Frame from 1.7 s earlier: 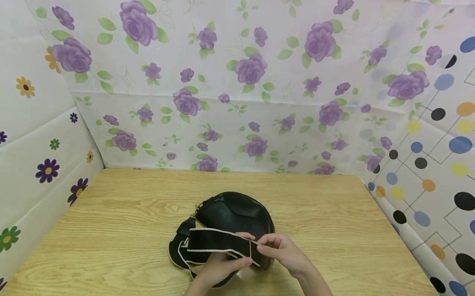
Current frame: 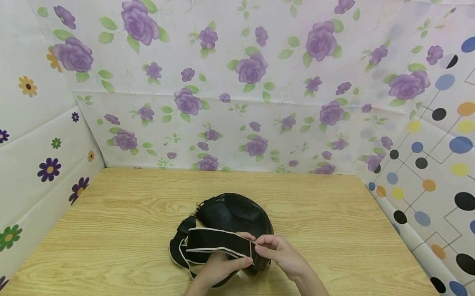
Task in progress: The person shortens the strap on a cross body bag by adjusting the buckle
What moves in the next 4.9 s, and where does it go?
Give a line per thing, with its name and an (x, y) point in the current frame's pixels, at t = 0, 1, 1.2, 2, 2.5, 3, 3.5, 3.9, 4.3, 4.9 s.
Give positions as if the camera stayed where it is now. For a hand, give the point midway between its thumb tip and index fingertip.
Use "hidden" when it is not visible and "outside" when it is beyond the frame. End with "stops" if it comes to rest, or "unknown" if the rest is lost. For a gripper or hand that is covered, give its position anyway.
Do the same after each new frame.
left hand: (250, 244) (251, 245) (251, 245) (248, 243) (246, 246) (248, 247) (243, 246) (244, 246) (245, 255) (243, 257)
right hand: (251, 246) (249, 245) (249, 246) (250, 244) (249, 244) (249, 243) (242, 249) (238, 248) (240, 245) (243, 248)

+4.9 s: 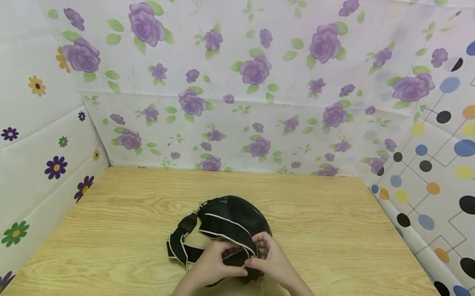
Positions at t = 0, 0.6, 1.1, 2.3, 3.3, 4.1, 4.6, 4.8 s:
left hand: (245, 256) (242, 254) (242, 256) (236, 256) (229, 254) (227, 252) (224, 251) (223, 251)
right hand: (245, 248) (245, 248) (247, 254) (253, 258) (259, 255) (260, 256) (263, 255) (264, 255)

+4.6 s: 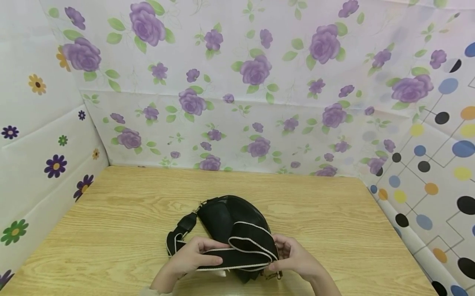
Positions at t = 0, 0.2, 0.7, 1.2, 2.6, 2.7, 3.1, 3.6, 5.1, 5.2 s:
left hand: (224, 251) (223, 250) (219, 250) (217, 249) (224, 263) (226, 263) (232, 257) (230, 255) (216, 254) (215, 255)

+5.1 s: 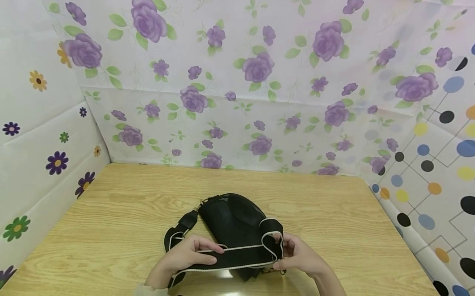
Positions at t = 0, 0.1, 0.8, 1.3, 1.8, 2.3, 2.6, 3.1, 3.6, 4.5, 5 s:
left hand: (218, 253) (216, 253) (212, 254) (210, 256) (215, 259) (221, 262) (223, 259) (236, 255) (244, 251) (239, 252) (236, 253)

